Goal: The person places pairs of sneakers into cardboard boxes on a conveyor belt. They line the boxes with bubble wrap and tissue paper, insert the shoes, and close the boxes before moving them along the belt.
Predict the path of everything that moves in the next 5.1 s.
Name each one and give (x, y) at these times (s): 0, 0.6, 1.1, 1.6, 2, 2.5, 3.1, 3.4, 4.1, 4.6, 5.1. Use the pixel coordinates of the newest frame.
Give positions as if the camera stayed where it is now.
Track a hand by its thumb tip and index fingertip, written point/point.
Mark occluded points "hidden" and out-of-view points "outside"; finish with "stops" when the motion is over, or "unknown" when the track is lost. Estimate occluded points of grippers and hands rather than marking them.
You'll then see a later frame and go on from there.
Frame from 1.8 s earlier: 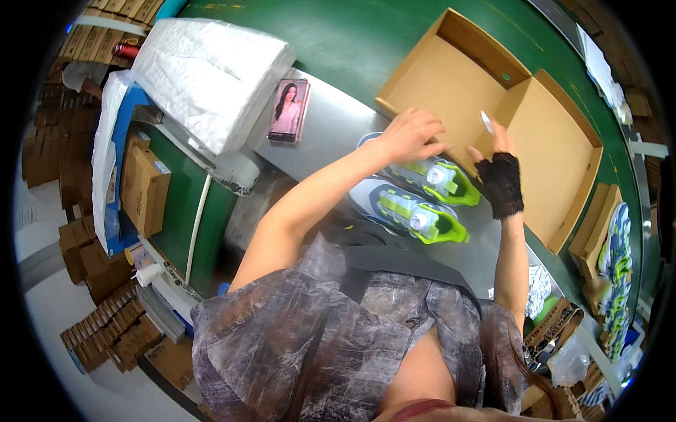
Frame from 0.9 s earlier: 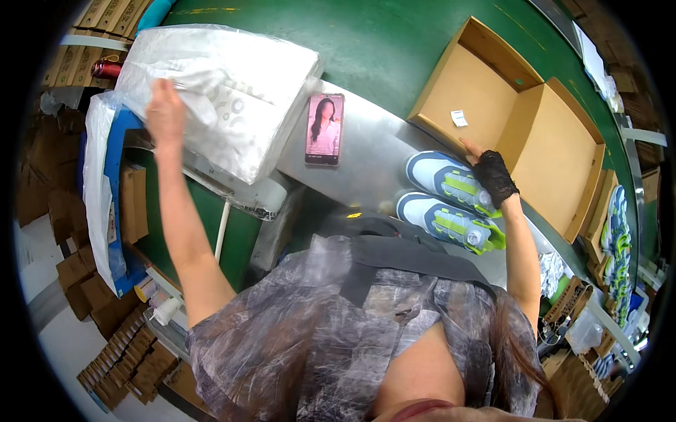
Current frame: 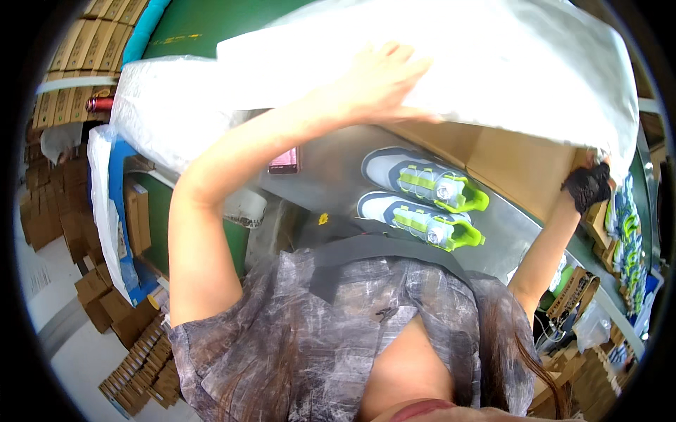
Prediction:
brown 361 kids shoebox: (491, 156) (491, 156) (491, 156) (491, 156) (491, 156) (491, 156) (491, 156) (491, 156) (483, 60) (453, 97) (447, 135)
blue and lime sneaker: (419, 220) (419, 220) (423, 203) hidden hidden hidden hidden hidden hidden hidden hidden
blue and lime sneaker: (425, 179) (425, 179) (425, 179) (425, 179) (425, 179) (429, 174) (404, 52) (419, 68) (418, 63) hidden hidden
patterned white tissue sheet: (444, 69) (484, 95) (478, 90) (500, 84) (468, 77) (461, 75) (461, 75) (461, 75) (461, 75) hidden hidden
left hand: (431, 114)/(428, 61) (335, 42)/(335, 59) (362, 85)/(358, 78) (416, 99)/(421, 70) (430, 95)/(427, 70) (428, 172)/(428, 139) (398, 31)/(404, 38) (426, 58)/(417, 72) (327, 68)/(322, 72) (377, 92)/(376, 105) (431, 62)/(410, 60)
right hand: (606, 159)/(606, 164) (557, 241)/(569, 248) (461, 235)/(468, 228) (447, 85)/(442, 83) (475, 131)/(468, 112) (344, 216)/(343, 207) (589, 201)/(571, 166) unknown

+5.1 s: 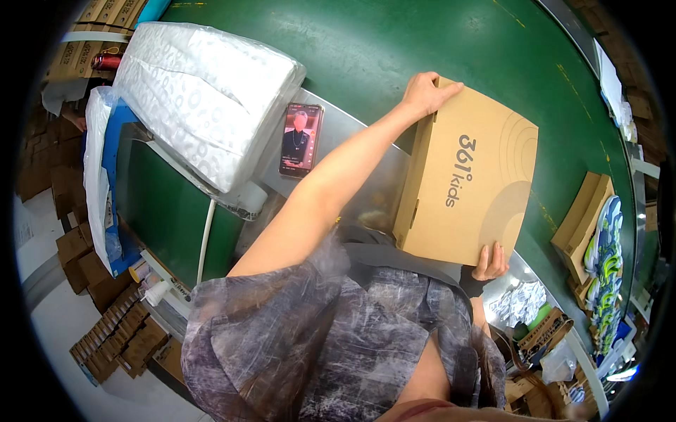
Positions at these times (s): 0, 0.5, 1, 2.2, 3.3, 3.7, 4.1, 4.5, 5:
brown 361 kids shoebox: (470, 174) (472, 174) (232, 188) (122, 209) hidden hidden hidden hidden hidden
blue and lime sneaker: (603, 238) (603, 238) (603, 238) (603, 238) (603, 238) (603, 238) (603, 238) (599, 208) (443, 250)
blue and lime sneaker: (615, 243) (615, 243) (615, 243) (615, 243) (615, 243) (615, 243) (615, 243) (609, 219) (469, 218)
small white desiccant packet: hidden hidden hidden hidden (501, 283) (485, 262) (457, 240) (452, 228) (496, 178)
small bunch of white desiccant packets: hidden hidden hidden hidden (495, 294) (490, 282) (495, 280) stops
left hand: (464, 91)/(442, 81) (443, 137)/(428, 115) (169, 241)/(182, 206) (381, 205)/(376, 210) (458, 257)/(453, 252) (485, 259)/(479, 261) (458, 237)/(450, 242) (450, 224)/(446, 229) (493, 181)/(486, 183)
right hand: (481, 248)/(487, 246) (484, 241)/(493, 239) (458, 237)/(471, 222) (433, 250)/(447, 245) (492, 289)/(492, 285) (487, 280)/(486, 274) (533, 267)/(553, 265) (578, 222)/(590, 218) (467, 260)/(476, 251)

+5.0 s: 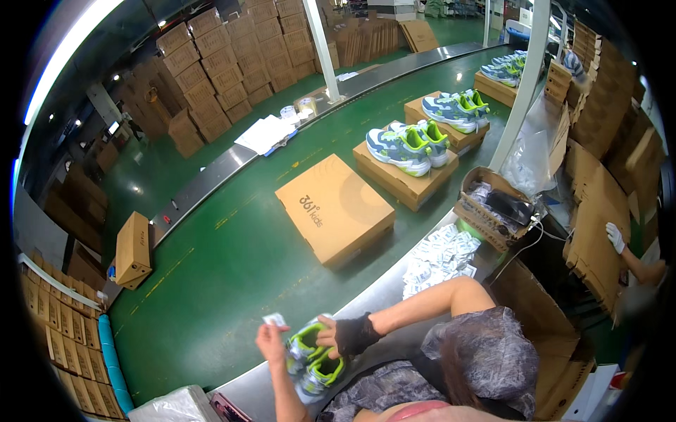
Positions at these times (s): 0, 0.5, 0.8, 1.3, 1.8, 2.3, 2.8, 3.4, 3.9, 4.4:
brown 361 kids shoebox: (335, 209) (329, 214) (277, 256) (269, 294) (273, 292) (279, 293) (241, 283) stops
blue and lime sneaker: (322, 375) (337, 373) (337, 373) (337, 373) (337, 373) (337, 373) (337, 373) (337, 373) (340, 373) (245, 320)
patterned white tissue sheet: hidden hidden hidden outside outside outside (145, 363) (270, 311) (273, 311) (241, 303)
small white desiccant packet: (274, 320) (286, 330) (271, 295) (245, 343) (230, 356) (230, 356) (230, 356) hidden hidden hidden
left hand: (272, 324)/(277, 328) (282, 330)/(288, 333) (274, 302)/(275, 301) (245, 351)/(240, 347) outside outside (149, 321)/(156, 318) (208, 359)/(192, 357) (227, 354)/(233, 351) (191, 343)/(187, 340)
right hand: (348, 353)/(333, 347) (343, 259)/(332, 243) (323, 287)/(323, 253) (370, 287)/(372, 296) (278, 346)/(273, 335) (269, 359)/(264, 350) (195, 336)/(198, 327) (426, 208)/(423, 207) (363, 369)/(353, 352) (271, 331)/(271, 314)

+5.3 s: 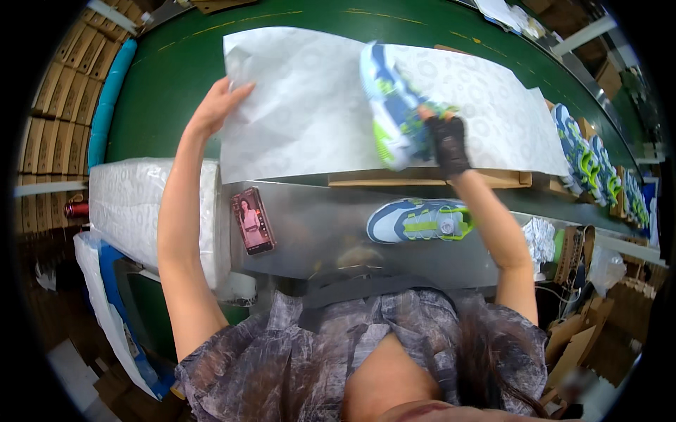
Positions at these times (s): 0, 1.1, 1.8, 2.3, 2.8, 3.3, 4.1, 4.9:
brown 361 kids shoebox: (428, 158) (428, 158) (428, 158) (398, 101) (351, 113) (398, 166) (376, 158) (156, 310)
blue and lime sneaker: (420, 220) (420, 212) (360, 106) (393, 104) hidden hidden hidden hidden
patterned white tissue sheet: (370, 111) (397, 118) (397, 118) (397, 118) hidden hidden hidden hidden
left hand: (256, 82)/(256, 85) (410, 235)/(399, 195) (366, 101)/(362, 116) (287, 116)/(305, 116) (313, 106)/(317, 114) (374, 157)/(368, 156) (265, 164)/(298, 147) (162, 317)/(163, 297)
right hand: (420, 111)/(421, 118) (470, 218)/(463, 207) (444, 229)/(443, 216) (435, 170)/(443, 152) (426, 175)/(403, 147) (401, 234)/(409, 198) (486, 219)/(498, 210) (435, 218)/(439, 211)

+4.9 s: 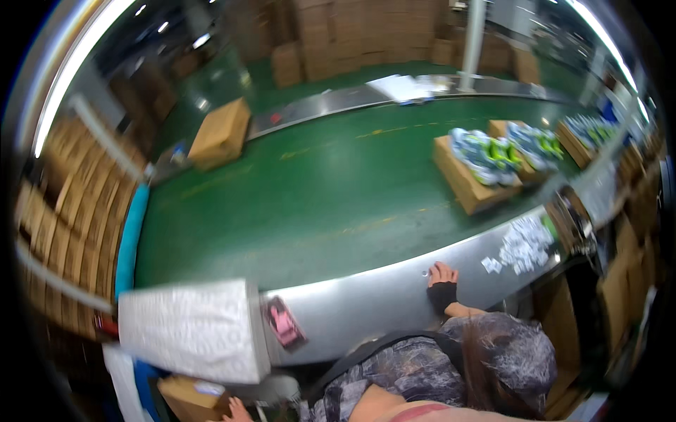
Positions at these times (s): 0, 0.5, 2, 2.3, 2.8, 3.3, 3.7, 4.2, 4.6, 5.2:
blue and lime sneaker: (476, 157) (476, 157) (476, 157) (476, 157) (476, 157) (476, 157) (476, 157) (476, 157) (476, 157) (447, 164)
blue and lime sneaker: (500, 152) (500, 152) (500, 152) (500, 152) (500, 152) (500, 152) (500, 152) (500, 152) (500, 152) (471, 155)
small white desiccant packet: hidden hidden hidden hidden hidden (415, 303) (396, 306) (403, 308) (401, 308) (395, 312)
left hand: (202, 404)/(204, 391) (377, 315)/(367, 298) (406, 306)/(383, 297) (447, 294)/(432, 283) (452, 283)/(461, 285) (412, 298)/(414, 304) (395, 299)/(395, 306) (403, 302)/(405, 308) (402, 302)/(403, 308) (393, 304)/(395, 311)
right hand: (433, 277)/(433, 269) (431, 278)/(431, 273) (484, 281)/(484, 274) (484, 281)/(484, 275) (467, 289)/(464, 283) (484, 280)/(489, 276) (590, 278)/(592, 279) (511, 383)/(498, 388) (572, 356)/(550, 372) (465, 186)/(466, 166)

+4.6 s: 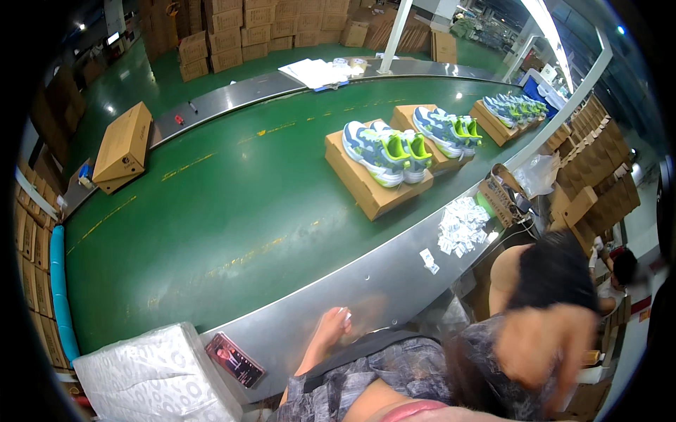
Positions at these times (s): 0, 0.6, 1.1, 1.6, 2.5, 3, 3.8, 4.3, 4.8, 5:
brown 361 kids shoebox: (376, 176) (376, 176) (376, 176) (370, 166) (328, 207) stops
blue and lime sneaker: (374, 153) (369, 158) (349, 255) (353, 329) stops
blue and lime sneaker: (405, 150) (395, 145) (358, 216) (340, 298) stops
small white desiccant packet: (348, 315) (346, 320) (294, 287) (322, 272) (297, 284) (297, 284) (297, 284) (297, 284) (297, 284) hidden
patterned white tissue sheet: hidden hidden (178, 396) (178, 396) (178, 396) (161, 395) (223, 372) (265, 303) (251, 283) (253, 278)
left hand: (346, 310)/(349, 315) (338, 314)/(342, 320) (290, 285)/(293, 285) (323, 266)/(325, 267) (271, 291)/(264, 287) (178, 377)/(172, 380) (139, 247)/(154, 238) (285, 250)/(263, 220) (263, 247)/(258, 226) (246, 280)/(230, 275)
right hand: (571, 393)/(555, 408) (395, 179)/(393, 156) (404, 259)/(401, 243) (394, 207)/(379, 186) (427, 265)/(428, 259) (402, 263)/(407, 254) (293, 333)/(265, 290) (276, 213)/(278, 184) (278, 180)/(280, 179) (320, 145)/(319, 149)

